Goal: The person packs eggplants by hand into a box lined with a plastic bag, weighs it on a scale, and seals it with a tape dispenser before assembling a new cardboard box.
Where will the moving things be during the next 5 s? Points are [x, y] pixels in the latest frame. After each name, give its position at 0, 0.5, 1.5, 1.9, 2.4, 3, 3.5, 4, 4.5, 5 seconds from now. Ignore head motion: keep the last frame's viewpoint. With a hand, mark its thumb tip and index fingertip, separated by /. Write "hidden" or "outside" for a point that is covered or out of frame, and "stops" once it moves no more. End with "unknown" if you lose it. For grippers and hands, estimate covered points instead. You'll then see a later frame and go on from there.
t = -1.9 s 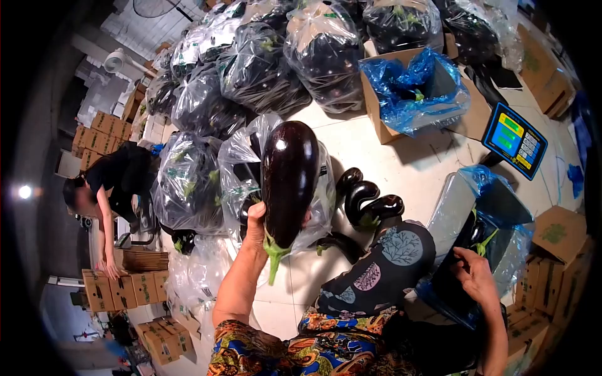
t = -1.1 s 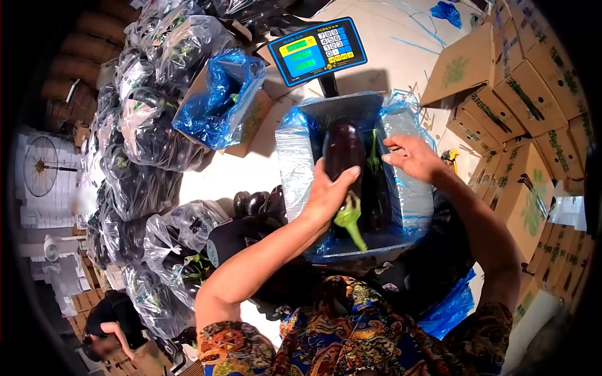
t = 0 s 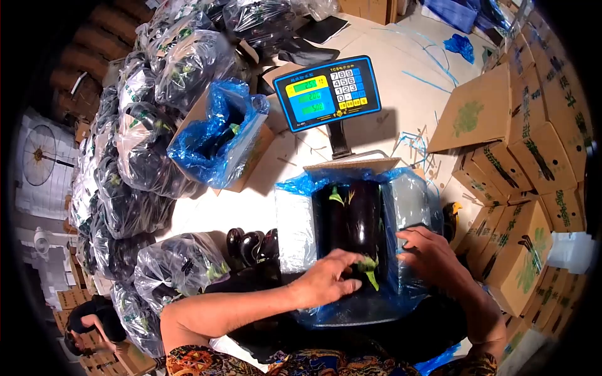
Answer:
plump eggplant with a small tan scar: [365, 222] [366, 221] [352, 232] stops
eggplant with long tan streaks: hidden hidden hidden hidden [188, 320] [157, 320] [174, 317] [165, 323] [244, 294] [259, 293]
left hand: [359, 286]/[362, 261] [355, 295]/[366, 272] [171, 316]/[159, 308] [195, 311]/[187, 299] [196, 328]/[186, 311] [147, 319]/[138, 307] [152, 315]/[150, 298] [136, 316]/[136, 300] [246, 270]/[231, 264] [251, 269]/[239, 267]
right hand: [401, 259]/[399, 236] [398, 255]/[392, 234] [362, 263]/[362, 245] [364, 257]/[362, 243] [365, 253]/[367, 245] [362, 252]/[365, 244] stops

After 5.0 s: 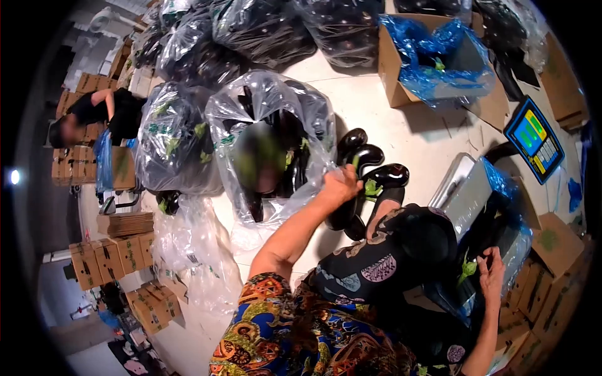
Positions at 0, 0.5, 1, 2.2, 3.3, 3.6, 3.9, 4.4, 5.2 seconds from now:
eggplant with long tan streaks: [342, 209] [339, 197] stops
glossy curved eggplant with a broad green cap: hidden hidden hidden hidden hidden hidden [245, 110] [262, 104] [235, 122]
slender glossy eggplant: hidden hidden [282, 138] [291, 172] [286, 167] stops
left hand: [361, 183]/[348, 170] [246, 150]/[246, 138] [247, 134]/[245, 137] [280, 134]/[258, 126] [362, 178]/[369, 164] [290, 158]/[294, 147] [231, 115]/[221, 103] [280, 116]/[282, 108] [214, 121]/[234, 120]
right hand: [482, 258]/[487, 255] [481, 255]/[487, 255] [481, 257]/[487, 256] [483, 253]/[487, 257] [361, 143]/[370, 149] [355, 136]/[362, 143] [351, 128]/[356, 137] [356, 128]/[361, 139] [355, 130]/[356, 139]

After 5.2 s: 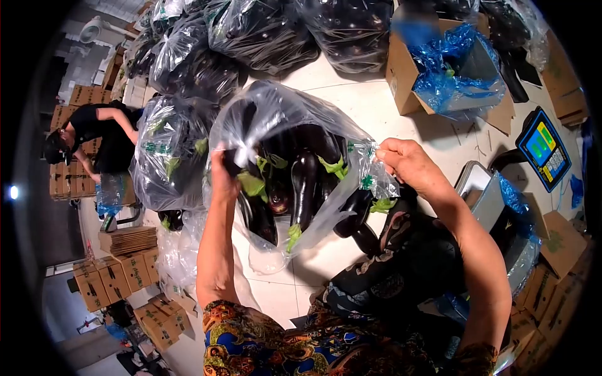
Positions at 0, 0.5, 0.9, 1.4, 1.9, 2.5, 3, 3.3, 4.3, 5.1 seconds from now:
plump eggplant with a small tan scar: [498, 242] [498, 242] [498, 242] [507, 255] [509, 254] [511, 255] [512, 256] [517, 259] [506, 244] [506, 247]
glossy curved eggplant with a broad green cap: [241, 141] [314, 190] [426, 194] [508, 260] [495, 254] [492, 243] [488, 245] [499, 252] [535, 232] [533, 244]
clear plastic bag of eggplants: [290, 169] [321, 141] stops
left hand: [217, 142]/[239, 138] [274, 191]/[328, 166] [414, 159]/[461, 173] [537, 260]/[526, 235] [520, 259]/[506, 231] [506, 253]/[504, 214] [498, 257]/[498, 219] [492, 267]/[510, 257] [537, 263]/[553, 232] [533, 263]/[553, 238]
right hand: [377, 154]/[377, 163] [425, 157]/[420, 159] [516, 233]/[512, 234] [492, 261]/[498, 252] [493, 272]/[500, 256] [496, 274]/[503, 257] [497, 274]/[506, 257] [503, 280]/[510, 267] [503, 244]/[508, 244] [490, 252]/[522, 243]

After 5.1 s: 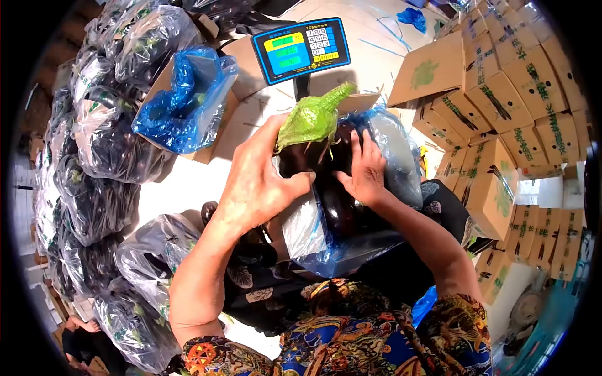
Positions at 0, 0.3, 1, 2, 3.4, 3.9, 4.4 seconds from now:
glossy curved eggplant with a broad green cap: [306, 150] [302, 150] [344, 199] [334, 190] [231, 192] stops
clear plastic bag of eggplants: [158, 258] [158, 258] [158, 258] [158, 258] [158, 258] [164, 287] [159, 293]
left hand: [304, 173]/[301, 122] [304, 171]/[298, 121] [335, 206]/[342, 149] [347, 199]/[339, 142] [209, 268]/[210, 260] [197, 255]/[185, 243] [172, 310]/[160, 306]
right hand: [343, 173]/[357, 132] [333, 161]/[357, 124] [359, 173]/[360, 136] [372, 190]/[369, 166] [310, 188]/[306, 181] [187, 265]/[191, 227] [189, 248]/[191, 248]

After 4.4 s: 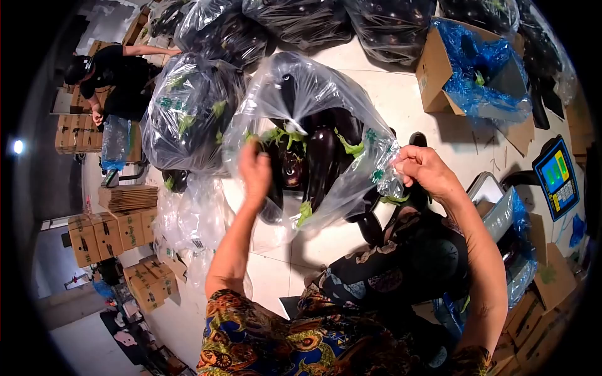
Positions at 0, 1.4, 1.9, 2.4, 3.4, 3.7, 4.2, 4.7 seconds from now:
plump eggplant with a small tan scar: [494, 253] [494, 253] [492, 256] [527, 304] [523, 320] [516, 308] [530, 178] [444, 154]
long tapered purple eggplant: [270, 183] [360, 230] [487, 297] [491, 304] [511, 300] [542, 292] [529, 303] [498, 282]
clear plastic bag of eggplants: [306, 146] [366, 145] stops
left hand: [262, 155]/[255, 138] [330, 216]/[396, 175] [509, 287]/[509, 271] [510, 303]/[500, 291] [502, 324]/[508, 291] [525, 324]/[515, 307] [554, 201]/[528, 164] [456, 139]/[451, 149]
right hand: [396, 165]/[395, 168] [523, 281]/[526, 278] [468, 290]/[501, 280] [519, 355]/[531, 333] [502, 375]/[515, 352] [486, 375]/[501, 359] [493, 339]/[511, 320] [497, 281]/[509, 267]

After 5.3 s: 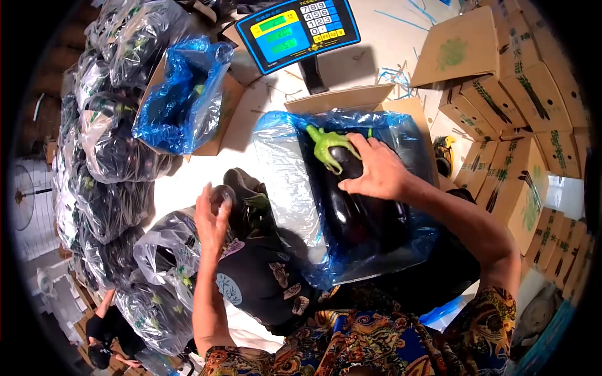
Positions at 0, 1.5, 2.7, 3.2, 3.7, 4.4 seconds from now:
long tapered purple eggplant: [362, 188] [369, 197] [366, 193] [370, 188] [363, 189] [380, 202]
left hand: [229, 202]/[210, 184] [308, 139]/[328, 126] [303, 121]/[304, 115] [298, 120]/[302, 116] [300, 126]/[308, 120] [341, 179]/[361, 168]
right hand: [346, 186]/[350, 137] [348, 190]/[362, 152] [347, 198]/[358, 157] [348, 186]/[362, 149] [357, 192]/[367, 143] [411, 161]/[427, 134]

